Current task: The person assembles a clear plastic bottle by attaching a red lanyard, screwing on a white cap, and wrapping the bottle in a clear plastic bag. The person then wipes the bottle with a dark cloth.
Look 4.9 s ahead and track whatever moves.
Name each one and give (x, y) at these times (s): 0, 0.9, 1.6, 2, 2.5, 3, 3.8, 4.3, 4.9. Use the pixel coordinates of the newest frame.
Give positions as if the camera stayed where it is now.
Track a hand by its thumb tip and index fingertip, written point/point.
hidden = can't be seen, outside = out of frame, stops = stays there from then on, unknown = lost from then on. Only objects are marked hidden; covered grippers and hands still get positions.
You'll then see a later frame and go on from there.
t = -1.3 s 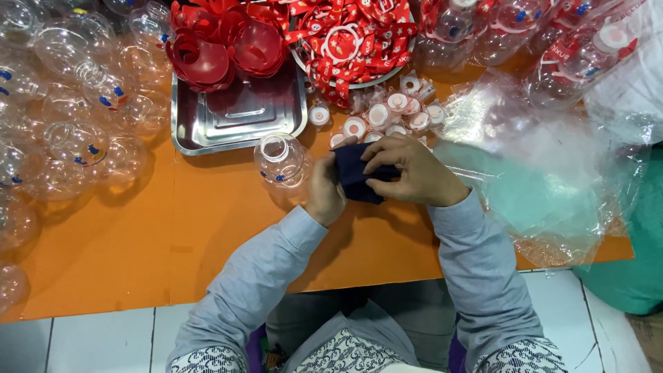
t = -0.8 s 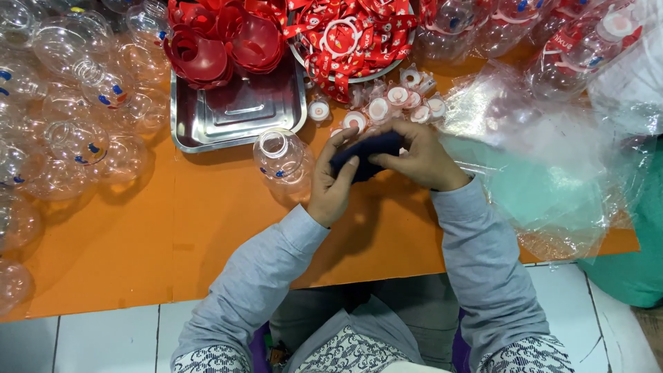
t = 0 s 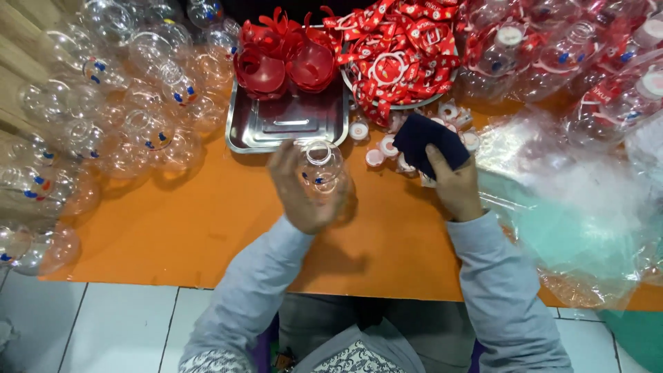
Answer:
dark blue cloth: (430, 144) (339, 153) (357, 151) (344, 171) (350, 159) (323, 178) (355, 150) (359, 150) (339, 172)
clear plastic bottle: (323, 178) (332, 169) (339, 183) (336, 197) (326, 175) (324, 173) (335, 179) (339, 184) (337, 199)
left hand: (347, 181)/(305, 147) (326, 163)/(329, 134) (326, 164)/(347, 152) (337, 173)/(352, 167) (305, 154)/(326, 138) (303, 155)/(322, 136) (314, 162)/(335, 144) (320, 164)/(340, 151) (335, 183)/(344, 187)
right hand: (427, 147)/(425, 140) (332, 172)/(329, 134) (358, 158)/(343, 134) (340, 176)/(330, 157) (347, 176)/(341, 139) (321, 207)/(313, 170) (353, 171)/(342, 141) (359, 165)/(342, 147) (330, 188)/(322, 173)

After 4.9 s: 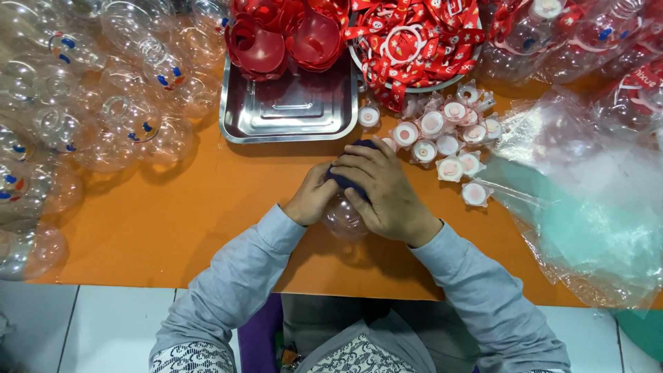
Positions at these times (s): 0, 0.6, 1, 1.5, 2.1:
dark blue cloth: (352, 171) (365, 151) (377, 148) (359, 155) (348, 155)
clear plastic bottle: (347, 197) (345, 176) (354, 182) (348, 176) (344, 175)
left hand: (346, 180)/(355, 183) (341, 165)/(344, 133) (347, 178)/(352, 146) (342, 160)/(344, 130) (337, 161)/(336, 132)
right hand: (344, 189)/(333, 170) (365, 181)/(358, 135) (375, 172)/(355, 139) (357, 177)/(351, 141) (345, 183)/(339, 144)

